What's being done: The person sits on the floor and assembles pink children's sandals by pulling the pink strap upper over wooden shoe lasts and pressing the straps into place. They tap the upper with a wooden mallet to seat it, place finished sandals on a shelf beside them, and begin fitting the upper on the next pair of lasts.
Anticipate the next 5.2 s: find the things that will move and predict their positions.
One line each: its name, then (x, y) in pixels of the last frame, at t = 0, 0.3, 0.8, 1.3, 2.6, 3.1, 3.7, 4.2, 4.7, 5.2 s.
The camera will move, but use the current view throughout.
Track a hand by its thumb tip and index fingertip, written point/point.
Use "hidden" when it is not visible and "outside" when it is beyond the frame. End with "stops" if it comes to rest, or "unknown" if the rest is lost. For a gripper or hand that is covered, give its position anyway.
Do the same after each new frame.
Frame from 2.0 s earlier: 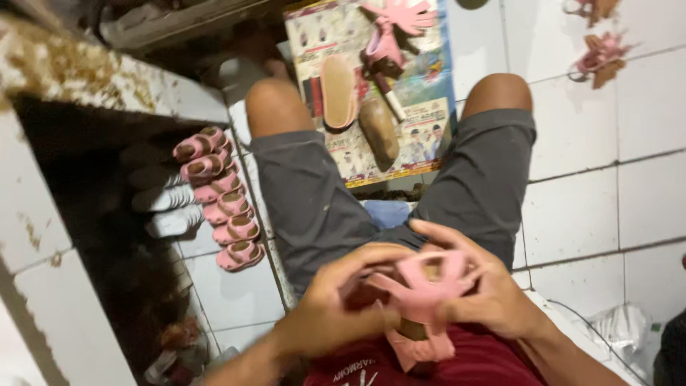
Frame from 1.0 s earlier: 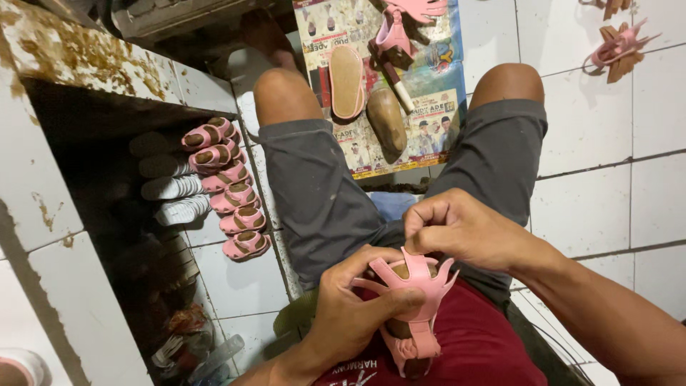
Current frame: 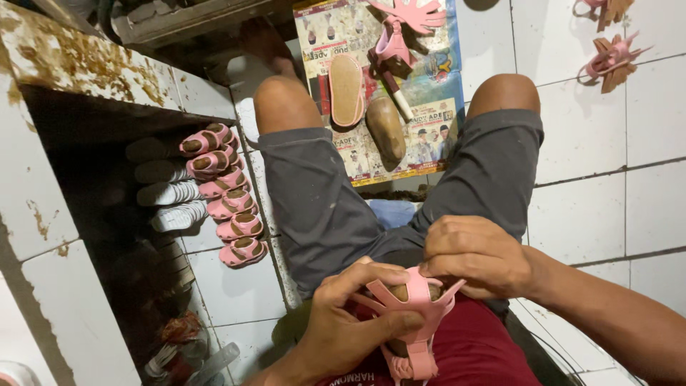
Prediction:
pink sandal on wooden last: (412, 320) (414, 324) (412, 337) (388, 319) (391, 322) (400, 321) (418, 342) (424, 323) (433, 340) (415, 332)
left hand: (413, 322)/(402, 283) (416, 334)/(406, 292) (417, 343)/(406, 297) (368, 306)/(366, 271) (382, 313)/(383, 280) (395, 312)/(392, 274) (425, 357)/(416, 280) (403, 298)/(402, 291) (421, 299)/(475, 246) (402, 299)/(403, 299)
right hand: (431, 283)/(426, 264) (442, 299)/(424, 281) (442, 319)/(430, 301) (416, 281)/(403, 273) (417, 275)/(383, 245) (421, 261)/(422, 272) (447, 322)/(382, 244) (453, 303)/(439, 265) (476, 337)/(450, 283) (442, 331)/(427, 228)

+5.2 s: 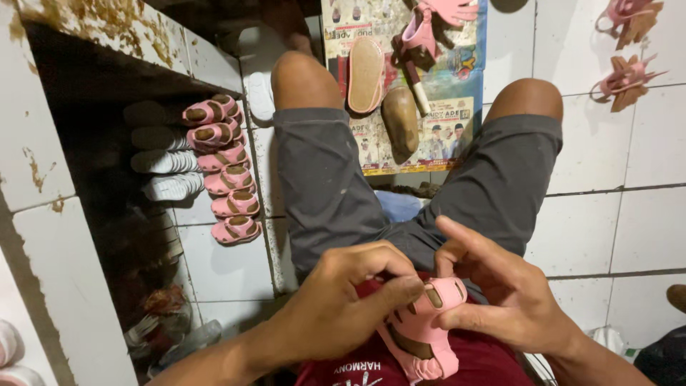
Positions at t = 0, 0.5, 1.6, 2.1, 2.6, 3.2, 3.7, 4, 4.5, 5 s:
pink sandal on wooden last: (422, 324) (424, 342) (389, 169) (399, 179) (391, 187) (411, 118) (359, 120) (333, 137) (336, 146) (337, 145)
left hand: (414, 289)/(414, 290) (434, 308)/(452, 294) (377, 161)/(388, 148) (420, 218)/(408, 165) (371, 190)/(378, 166) (421, 158)/(402, 144) (344, 155)/(331, 141) (334, 150)/(330, 137) (335, 149)/(332, 139) (338, 160)/(335, 146)
right hand: (446, 326)/(442, 222) (448, 357)/(458, 238) (413, 211)/(432, 166) (431, 220)/(451, 186) (413, 228)/(434, 187) (459, 145)/(446, 134) (379, 160)/(385, 124) (340, 141)/(341, 125) (340, 133)/(342, 130) (339, 146)/(343, 127)

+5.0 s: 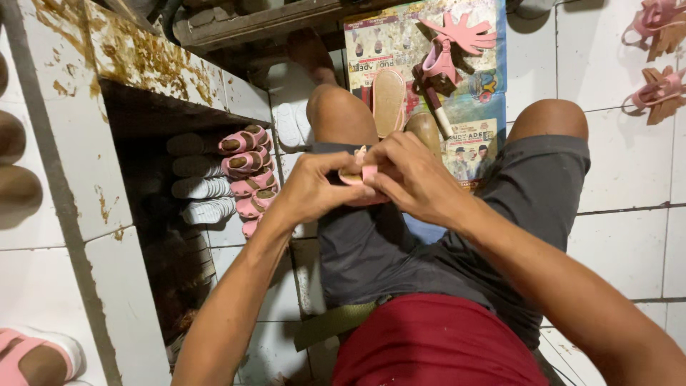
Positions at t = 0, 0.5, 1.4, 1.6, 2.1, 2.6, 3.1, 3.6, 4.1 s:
pink sandal on wooden last: (367, 177) (373, 198) (381, 209) (395, 202) (390, 175) (405, 180) (405, 193) (368, 188) (367, 196)
left hand: (368, 190)/(364, 177) (371, 222)/(361, 194) (371, 232)/(350, 223) (371, 235)/(351, 223) (355, 212)/(394, 189) (364, 211)/(408, 199) (370, 210)/(398, 212) (366, 205)/(345, 200) (365, 210)/(348, 200)
right hand: (368, 178)/(372, 160) (371, 220)/(375, 176) (366, 195)/(364, 183) (388, 192)/(368, 154) (365, 137)/(365, 152) (387, 147)/(389, 157) (394, 180)/(406, 148) (364, 176)/(355, 156) (370, 185)/(359, 173)

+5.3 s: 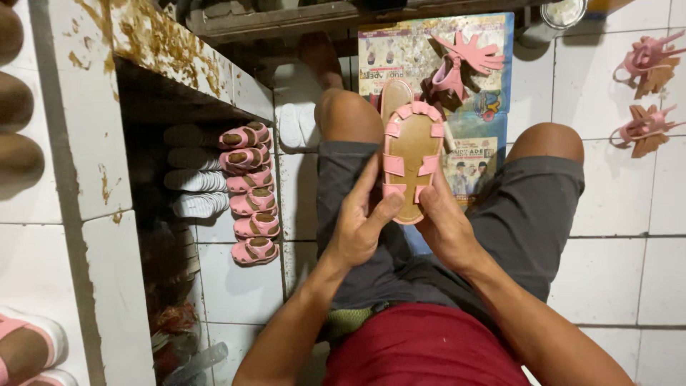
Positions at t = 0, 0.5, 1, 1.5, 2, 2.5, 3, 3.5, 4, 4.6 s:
pink sandal on wooden last: (412, 163) (410, 173) (397, 166) (372, 166) (389, 177) (342, 171) (354, 151) (356, 152) (363, 155) (359, 157)
maroon and white tube mallet: (446, 131) (446, 131) (446, 131) (446, 131) (446, 131) (447, 117) (440, 140) (411, 167) (378, 174) (405, 196)
left hand: (396, 197)/(383, 145) (403, 203)/(387, 159) (388, 176)/(387, 138) (373, 159)/(374, 140) (401, 172)/(394, 151) (305, 147)/(344, 125) (350, 120)/(357, 105) (360, 124)/(365, 106) (365, 129)/(367, 108) (363, 131)/(361, 108)
right hand: (431, 186)/(418, 145) (416, 201)/(421, 158) (410, 164)/(400, 131) (390, 155)/(378, 130) (396, 168)/(395, 152) (437, 122)/(450, 108) (440, 150)/(433, 139) (403, 176)/(399, 152) (395, 185)/(390, 163) (403, 195)/(398, 174)

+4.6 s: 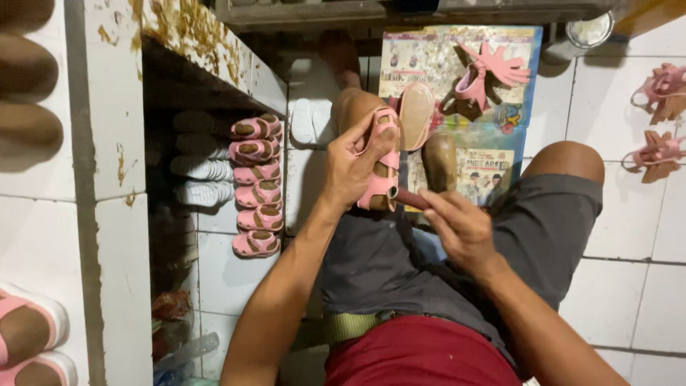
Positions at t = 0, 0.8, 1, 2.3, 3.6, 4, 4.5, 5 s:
pink sandal on wooden last: (379, 160) (379, 163) (383, 164) (380, 170) (382, 177) (383, 179) (395, 158) (391, 159)
maroon and white tube mallet: (424, 204) (426, 184) (405, 157) (452, 148) (427, 172) (408, 170) (413, 165) (440, 168)
left hand: (388, 133)/(386, 110) (380, 130)/(391, 117) (381, 130)/(391, 117) (401, 184)/(396, 128) (401, 193)/(406, 143) (398, 196)/(408, 143) (408, 189)/(413, 125) (405, 187)/(408, 126)
right hand: (423, 203)/(421, 181) (423, 180)/(423, 158) (418, 172)/(420, 150) (453, 162)/(452, 139) (433, 179)/(435, 156) (418, 179)/(419, 156) (424, 175)/(428, 152) (439, 175)/(440, 152)

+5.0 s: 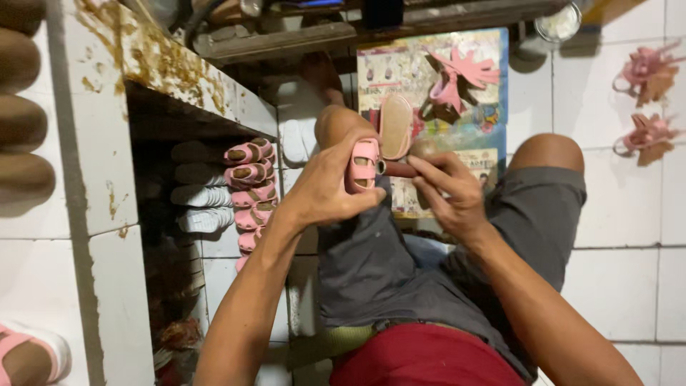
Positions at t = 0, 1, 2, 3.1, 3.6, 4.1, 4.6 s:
pink sandal on wooden last: (363, 167) (370, 176) (374, 174) (379, 200) (362, 194) (367, 186) (360, 187)
maroon and white tube mallet: (411, 170) (411, 177) (397, 168) (423, 154) (436, 208) (398, 231) (418, 206)
left hand: (380, 192)/(376, 135) (384, 194)/(382, 142) (387, 195)/(384, 140) (360, 157)/(381, 143) (355, 160)/(362, 155) (359, 154)/(363, 151) (346, 152)/(355, 142)
right hand: (413, 178)/(409, 155) (410, 183)/(405, 162) (405, 182)/(404, 159) (422, 166)/(423, 141) (432, 215)/(428, 195) (421, 230)/(420, 212) (427, 213)/(422, 196)

